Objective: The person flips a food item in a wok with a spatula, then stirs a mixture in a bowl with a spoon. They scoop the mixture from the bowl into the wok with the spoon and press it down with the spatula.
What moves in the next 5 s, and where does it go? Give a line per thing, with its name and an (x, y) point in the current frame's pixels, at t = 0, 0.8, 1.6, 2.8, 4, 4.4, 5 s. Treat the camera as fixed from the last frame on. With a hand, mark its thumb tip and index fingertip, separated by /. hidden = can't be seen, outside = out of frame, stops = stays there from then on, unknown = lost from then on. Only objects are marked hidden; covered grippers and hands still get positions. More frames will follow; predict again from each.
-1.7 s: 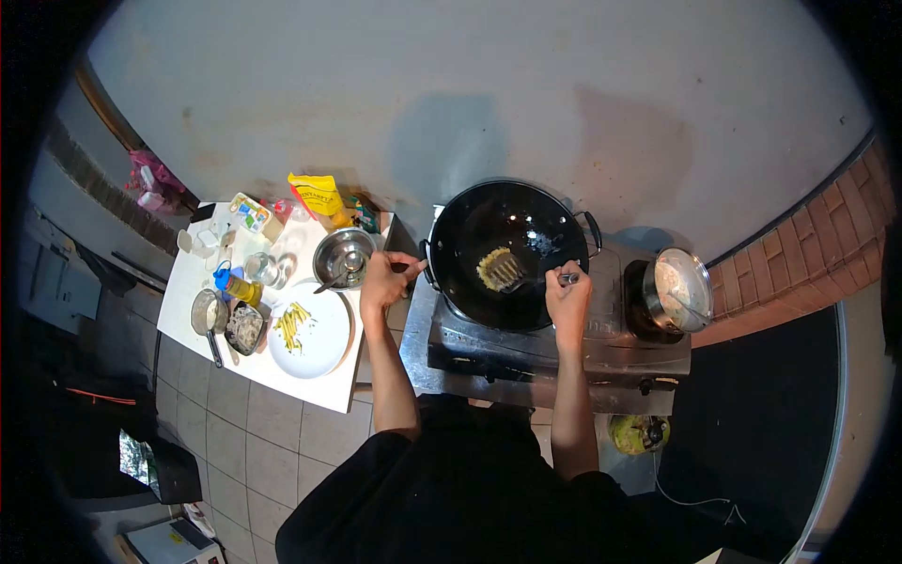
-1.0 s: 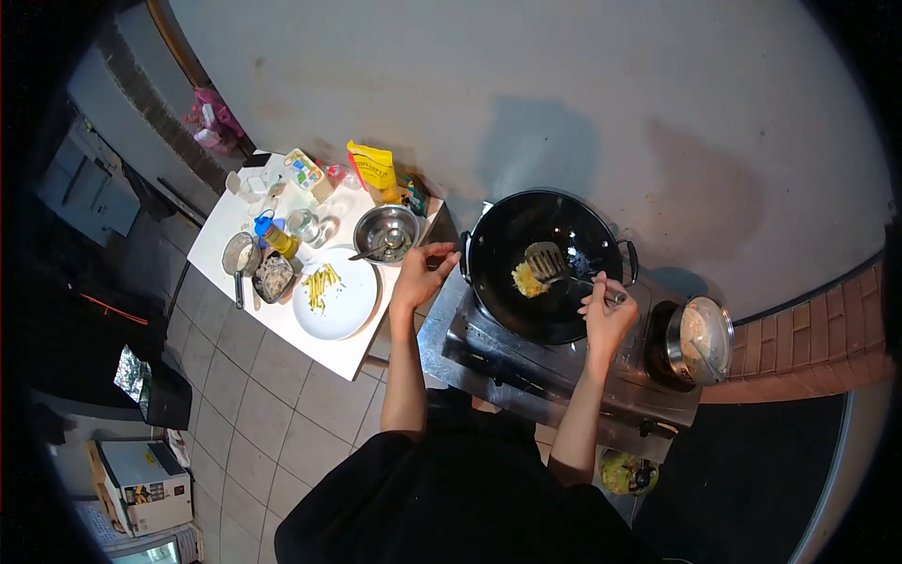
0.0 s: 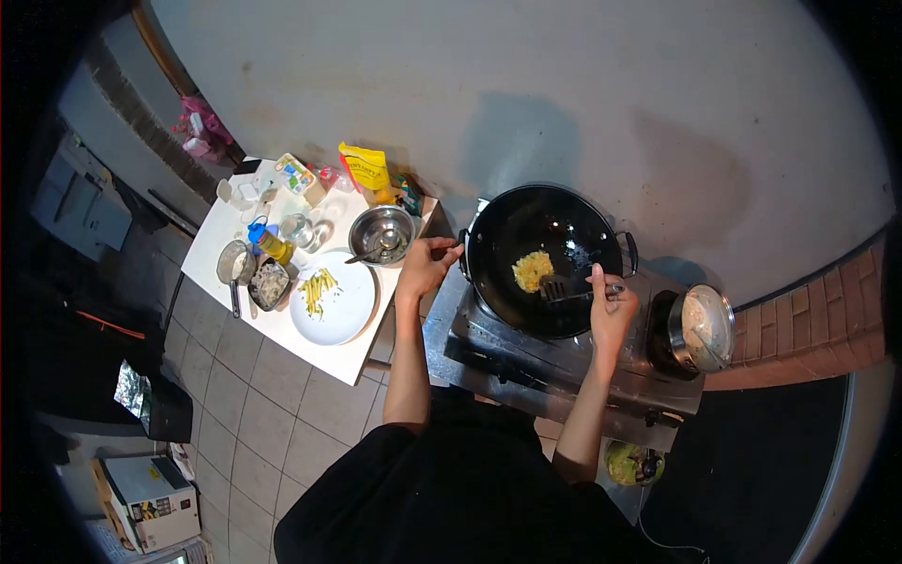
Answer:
slotted metal spatula: (568, 293) (541, 277) (546, 275) (553, 275) (575, 282) (582, 296) (572, 286)
right hand: (599, 265)/(593, 279) (576, 279)/(564, 292) (576, 269)/(574, 283) (575, 280)/(576, 295) (607, 269)/(601, 286) (597, 261)/(603, 272) (604, 257)/(599, 275)

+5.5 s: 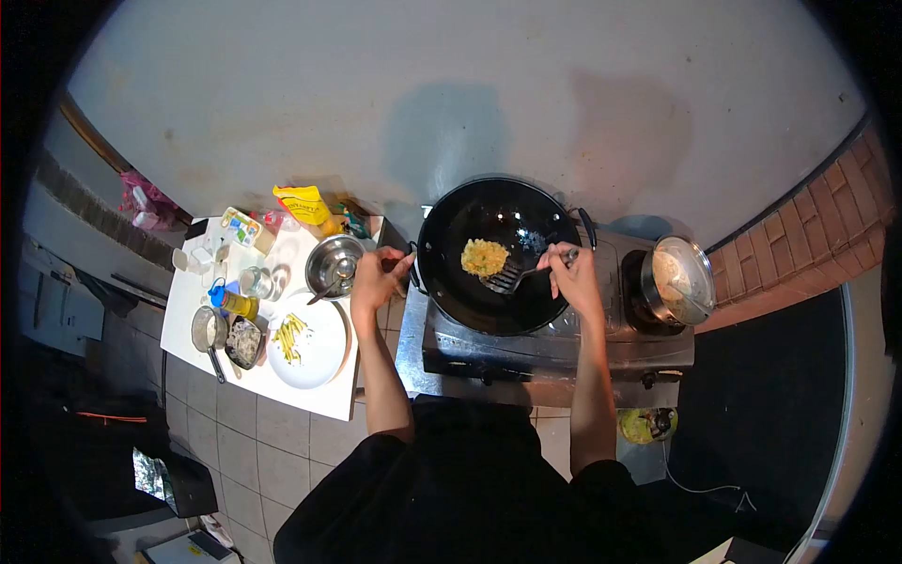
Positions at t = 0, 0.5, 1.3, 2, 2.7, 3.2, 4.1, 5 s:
slotted metal spatula: (516, 275) (507, 271) (523, 277) (500, 258) (467, 255) (542, 269) (524, 277) (506, 266)
yellow fritter: (483, 258) (476, 255) (493, 268) (471, 255) (445, 259) (491, 270) (481, 267) (467, 258)
right hand: (550, 243)/(545, 263) (541, 246)/(536, 266) (547, 239)/(545, 262) (511, 232)/(518, 250) (465, 228)/(481, 228) (569, 236)/(571, 250) (549, 253)/(547, 267) (524, 251)/(527, 260)

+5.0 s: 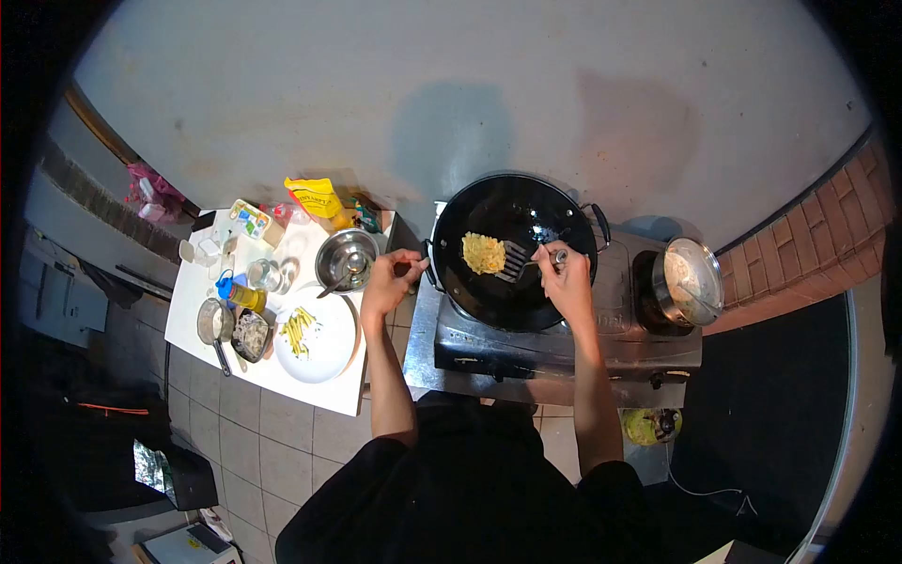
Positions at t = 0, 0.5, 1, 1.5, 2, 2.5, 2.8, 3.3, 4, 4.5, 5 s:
slotted metal spatula: (523, 262) (519, 262) (510, 261) (506, 263) (502, 254) (499, 249) (504, 251) (505, 247) (507, 243) (505, 246) (473, 232)
yellow fritter: (483, 254) (478, 250) (469, 248) (464, 245) (460, 243) (456, 240) (460, 239) (462, 237) (467, 233) (470, 248) (464, 245)
right hand: (540, 248)/(543, 256) (547, 241)/(541, 254) (547, 236)/(539, 249) (546, 236)/(537, 247) (526, 238)/(520, 246) (539, 215)/(530, 225) (547, 221)/(540, 232) (541, 228)/(535, 237) (543, 225)/(538, 233) (523, 217)/(521, 229) (442, 187)/(455, 186)

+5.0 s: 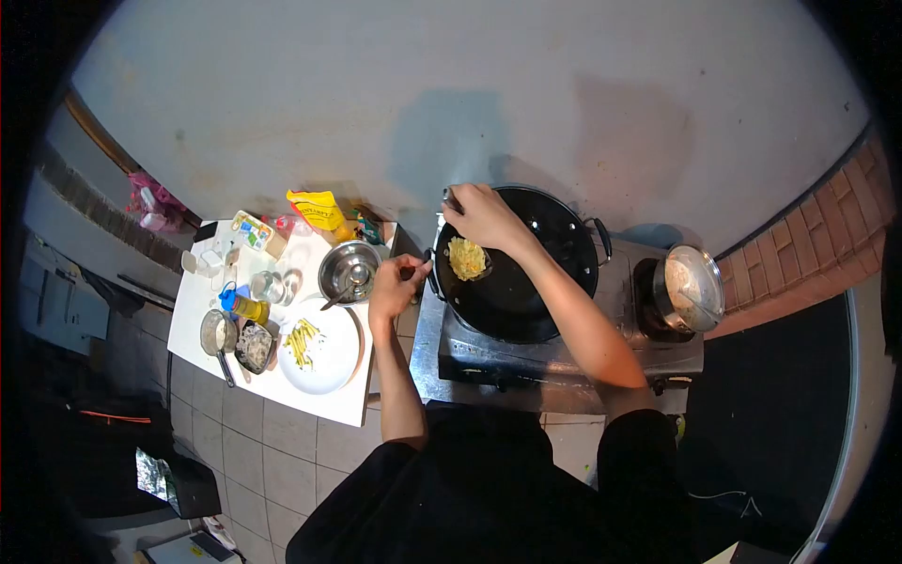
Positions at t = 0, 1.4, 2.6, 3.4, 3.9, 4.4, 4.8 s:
slotted metal spatula: (475, 245) (422, 230) (455, 224) (517, 253) (545, 260) (556, 253) (436, 255)
yellow fritter: (467, 258) (474, 267) (467, 260) (474, 262) (491, 256) (494, 231) (394, 236)
left hand: (430, 262)/(423, 266) (436, 281)/(425, 275) (435, 282)/(424, 273) (435, 280)/(422, 273) (424, 269)/(418, 269) (382, 350)/(382, 340) (329, 352)/(332, 344)
right hand: (444, 202)/(457, 200) (368, 220)/(378, 221) (413, 176)/(428, 182) (557, 225)/(542, 229) (600, 244)/(583, 245) (624, 240)/(606, 238) (501, 222)/(481, 226)

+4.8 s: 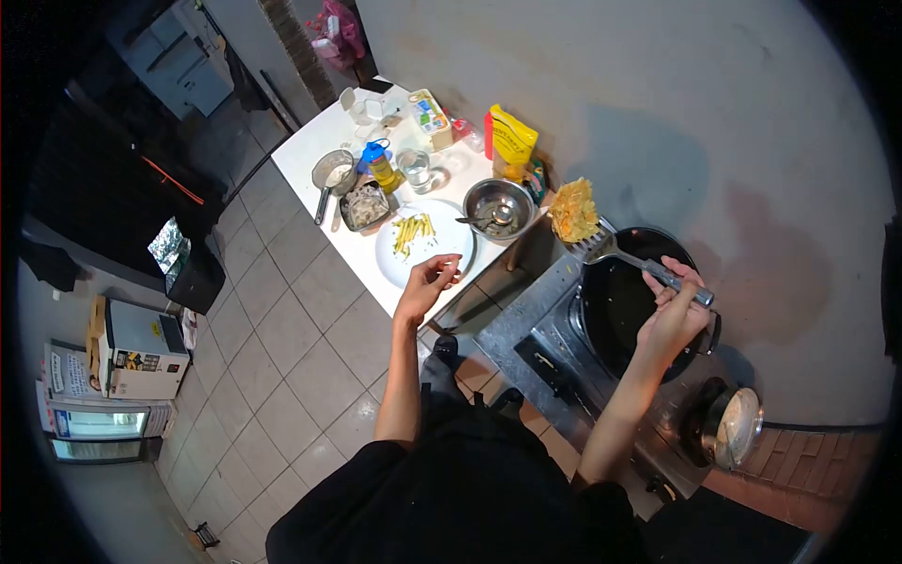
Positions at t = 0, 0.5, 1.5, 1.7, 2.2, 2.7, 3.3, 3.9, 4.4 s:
slotted metal spatula: (624, 255) (517, 215) (500, 198) (499, 198) (511, 206) (504, 193) (552, 217) (670, 387) (669, 400)
yellow fritter: (574, 210) (509, 210) stops
left hand: (456, 260)/(460, 255) (460, 224)/(459, 214) (467, 221)/(470, 219) (467, 222)/(470, 219) (468, 224)/(471, 221) (466, 223)/(470, 219) (462, 221)/(467, 217) (543, 242)/(549, 245) (584, 270)/(578, 257)
right hand: (688, 271)/(673, 262) (550, 219)/(544, 214) (505, 175)/(511, 177) (507, 176)/(512, 177) (518, 192)/(522, 195) (507, 180)/(514, 180) (580, 255)/(581, 248) (662, 436)/(669, 419) (666, 446)/(679, 430)

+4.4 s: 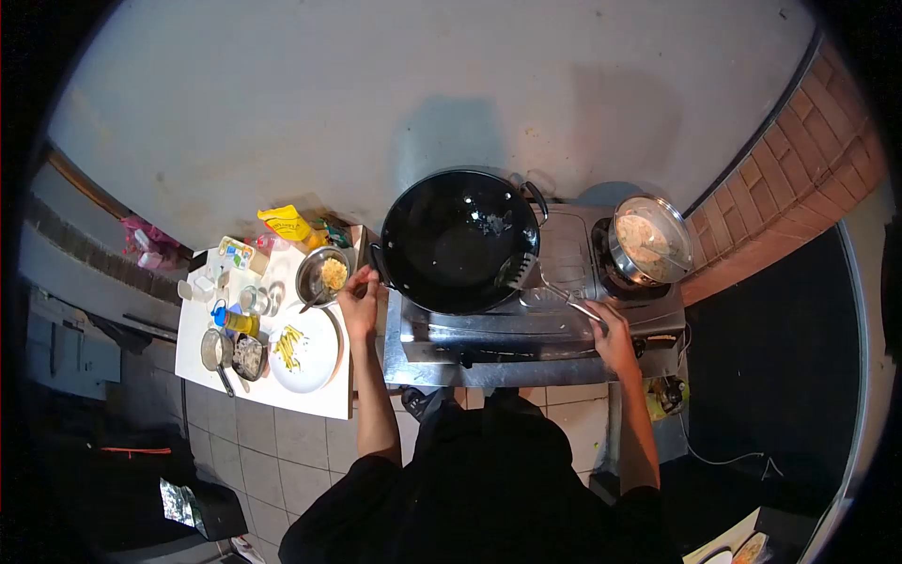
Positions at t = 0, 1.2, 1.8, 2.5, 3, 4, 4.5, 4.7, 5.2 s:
large steel bowl of batter: (650, 240) (650, 240) (648, 241) (572, 327) (409, 427) (357, 451) (381, 432) stops
long metal batter spoon: (664, 255) (664, 255) (664, 255) (664, 255) (449, 408) (402, 414) (404, 394) (414, 434) (413, 435)
left hand: (377, 269)/(371, 263) (537, 286)/(532, 261) (579, 330)/(583, 304) (528, 350)/(523, 319) (368, 464)/(380, 456) (334, 490)/(332, 470) (357, 470)/(355, 467) (360, 472)/(357, 472) (350, 474)/(350, 456)
right hand: (594, 318)/(589, 296) (678, 275)/(671, 277) (669, 264)/(665, 266) (613, 362)/(612, 343) (455, 457)/(458, 434) (397, 498)/(392, 490) (406, 483)/(392, 477) (420, 506)/(407, 503) (424, 511)/(409, 507)

